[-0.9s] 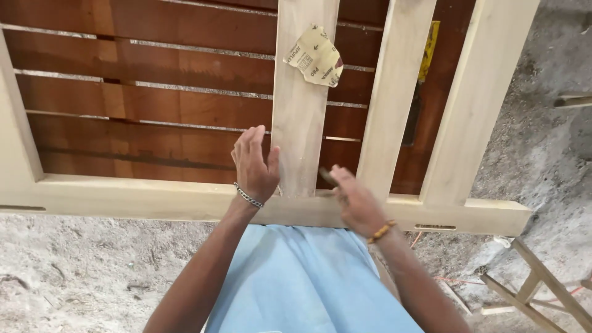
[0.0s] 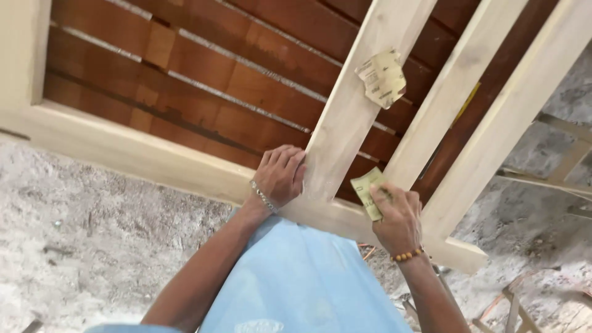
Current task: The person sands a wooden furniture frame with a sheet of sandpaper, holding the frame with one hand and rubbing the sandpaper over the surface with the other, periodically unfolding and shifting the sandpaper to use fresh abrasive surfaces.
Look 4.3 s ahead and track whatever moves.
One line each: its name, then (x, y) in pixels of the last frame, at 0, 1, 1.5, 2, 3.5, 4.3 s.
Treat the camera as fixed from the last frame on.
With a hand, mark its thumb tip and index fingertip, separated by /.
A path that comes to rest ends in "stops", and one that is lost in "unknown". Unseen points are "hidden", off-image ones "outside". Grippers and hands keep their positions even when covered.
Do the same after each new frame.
folded sandpaper sheet: (370, 191) (348, 182) (335, 200) (323, 216) (341, 198) (328, 191)
left hand: (304, 163)/(302, 149) (349, 190)/(350, 188) unknown

